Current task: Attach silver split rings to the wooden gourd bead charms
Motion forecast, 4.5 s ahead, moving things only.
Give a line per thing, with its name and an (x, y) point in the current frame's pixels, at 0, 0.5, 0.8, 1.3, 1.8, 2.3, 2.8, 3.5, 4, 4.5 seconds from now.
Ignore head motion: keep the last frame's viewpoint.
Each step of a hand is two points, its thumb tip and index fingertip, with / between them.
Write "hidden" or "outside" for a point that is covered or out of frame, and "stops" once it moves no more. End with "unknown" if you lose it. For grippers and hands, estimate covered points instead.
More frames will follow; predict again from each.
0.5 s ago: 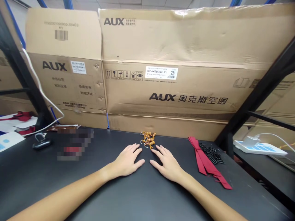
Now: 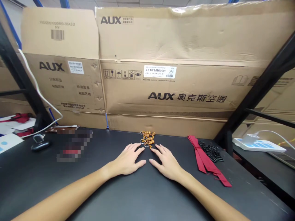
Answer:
wooden gourd bead charm: (150, 142) (150, 144) (149, 155) (151, 159) stops
silver split ring: (146, 145) (146, 148) (146, 159) (145, 159) (145, 159) (145, 160) (146, 160) hidden hidden (146, 159)
left hand: (145, 161)/(145, 149) (147, 158)/(146, 150) (145, 162)/(145, 162) stops
right hand: (151, 160)/(152, 149) (151, 159)/(152, 151) (154, 159)/(149, 150) (152, 161)/(151, 161) (152, 161)/(151, 161) (152, 161)/(150, 161) (151, 161)/(150, 160) (151, 162)/(148, 160) (151, 163)/(147, 161) (151, 160)/(148, 158)

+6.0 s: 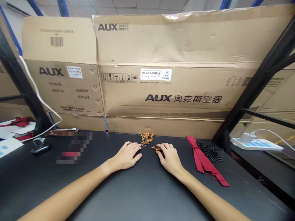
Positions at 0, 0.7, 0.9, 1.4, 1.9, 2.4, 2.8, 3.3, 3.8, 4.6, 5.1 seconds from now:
wooden gourd bead charm: (148, 140) (148, 140) (144, 148) (146, 158) (146, 163) (149, 161) (148, 164) (149, 160) stops
silver split ring: (143, 144) (143, 144) (142, 153) (144, 163) (143, 161) (143, 160) (143, 160) (144, 161) stops
left hand: (142, 155)/(144, 149) (143, 155)/(144, 147) (143, 157)/(143, 157) (142, 164)/(144, 168) (146, 167)/(146, 167) (143, 163)/(142, 167) (144, 166)/(144, 168) (142, 163)/(143, 166) (144, 166)/(143, 164) (142, 163)/(142, 166) (143, 163)/(143, 166)
right hand: (160, 152)/(157, 148) (159, 152)/(157, 148) (162, 151)/(157, 148) (151, 161)/(144, 157) (149, 161)/(148, 165) (149, 162)/(148, 162) (148, 166)/(146, 164) (150, 160)/(150, 160) stops

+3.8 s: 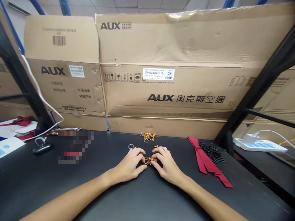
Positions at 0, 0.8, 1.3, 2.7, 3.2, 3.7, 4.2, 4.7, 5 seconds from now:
wooden gourd bead charm: (152, 160) (148, 161) (151, 160) (148, 162) (149, 158) (149, 162) (154, 154) (157, 151) (161, 148)
left hand: (146, 166)/(145, 165) (144, 164)/(144, 167) (145, 164)/(145, 167) (145, 165)/(145, 168) (146, 164)/(144, 167) (146, 165)/(146, 168) (142, 159)/(140, 163) (136, 152)/(135, 155) (136, 150)/(138, 148)
right hand: (153, 161)/(152, 161) (153, 159)/(152, 161) (153, 159)/(154, 161) (151, 160)/(152, 162) (153, 158)/(153, 159) (151, 162)/(150, 164) (157, 153)/(157, 154) (159, 152)/(157, 150) (162, 149)/(158, 147)

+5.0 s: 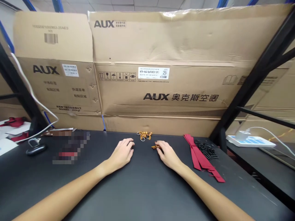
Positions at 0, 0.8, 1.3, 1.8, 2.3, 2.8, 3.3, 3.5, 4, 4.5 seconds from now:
wooden gourd bead charm: (144, 135) (150, 153) (154, 163) (150, 161) (150, 158) (148, 159) (150, 157) (150, 157) (149, 160) (150, 158)
silver split ring: (142, 139) (147, 160) (147, 165) (146, 162) (145, 159) (145, 159) (146, 160) (145, 159) stops
left hand: (132, 149)/(135, 147) (147, 166)/(147, 165) (145, 167)/(147, 168) (144, 163)/(145, 166) (144, 162)/(146, 165) (145, 161)/(144, 165) (145, 163)/(144, 165) (145, 163)/(144, 165) (143, 158)/(143, 163) (144, 160)/(143, 164)
right hand: (159, 148)/(155, 145) (162, 151)/(155, 144) (152, 163)/(151, 162) (150, 160)/(150, 164) (151, 157)/(152, 162) (150, 159)/(151, 162) (151, 155)/(152, 160) (151, 155)/(152, 160) (151, 159)/(151, 163) (153, 156)/(154, 161)

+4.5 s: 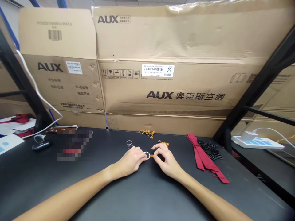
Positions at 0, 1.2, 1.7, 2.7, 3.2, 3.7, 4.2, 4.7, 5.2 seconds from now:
wooden gourd bead charm: (153, 156) (151, 156) (151, 157) (149, 159) (150, 158) (155, 150) (158, 150) (159, 146) (159, 146)
wooden gourd bead charm: (152, 134) (152, 134) (152, 134) (152, 134) (152, 134) (152, 134) (152, 134) (152, 134) (152, 141)
silver split ring: (147, 155) (147, 159) (147, 158) hidden hidden (146, 157) (136, 148) (135, 145) (134, 143)
silver split ring: (150, 136) (150, 136) (150, 136) (150, 136) (150, 136) (150, 136) (150, 136) (151, 141) (151, 147)
left hand: (146, 158)/(145, 162) (146, 161)/(146, 163) (146, 160)/(147, 163) (146, 160)/(146, 163) (147, 163)/(145, 164) (145, 160)/(145, 163) (136, 147)/(136, 146) (146, 146)/(148, 142) (150, 154)/(153, 150)
right hand: (155, 154)/(156, 159) (154, 153)/(154, 158) (153, 154)/(153, 159) (152, 157)/(152, 161) (152, 156)/(153, 160) (157, 150)/(157, 154) (156, 149)/(157, 145) (160, 147)/(156, 143) (160, 147)/(157, 143)

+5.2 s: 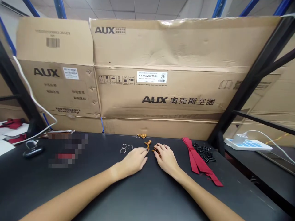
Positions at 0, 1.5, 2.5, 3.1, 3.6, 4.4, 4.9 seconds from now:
wooden gourd bead charm: (148, 145) (145, 163) (148, 160) (155, 155) (152, 155) hidden hidden
wooden gourd bead charm: (143, 136) (143, 136) (143, 136) (143, 136) (144, 141) (143, 152) (146, 164)
silver split ring: (147, 151) (143, 165) (140, 163) hidden hidden (127, 152) (127, 152)
silver split ring: (137, 136) (137, 136) (137, 136) (138, 136) (145, 147) (140, 160) (141, 167)
left hand: (146, 158)/(149, 154) (141, 167)/(142, 169) (140, 165)/(139, 167) (141, 145)/(139, 140) (146, 153)/(145, 152) (132, 161)/(140, 164) (137, 167)/(142, 171)
right hand: (156, 151)/(154, 147) (149, 162)/(147, 165) (151, 158)/(149, 160) (153, 155)/(152, 153) (156, 157)/(152, 157) (152, 159)/(147, 153) (148, 164)/(146, 165)

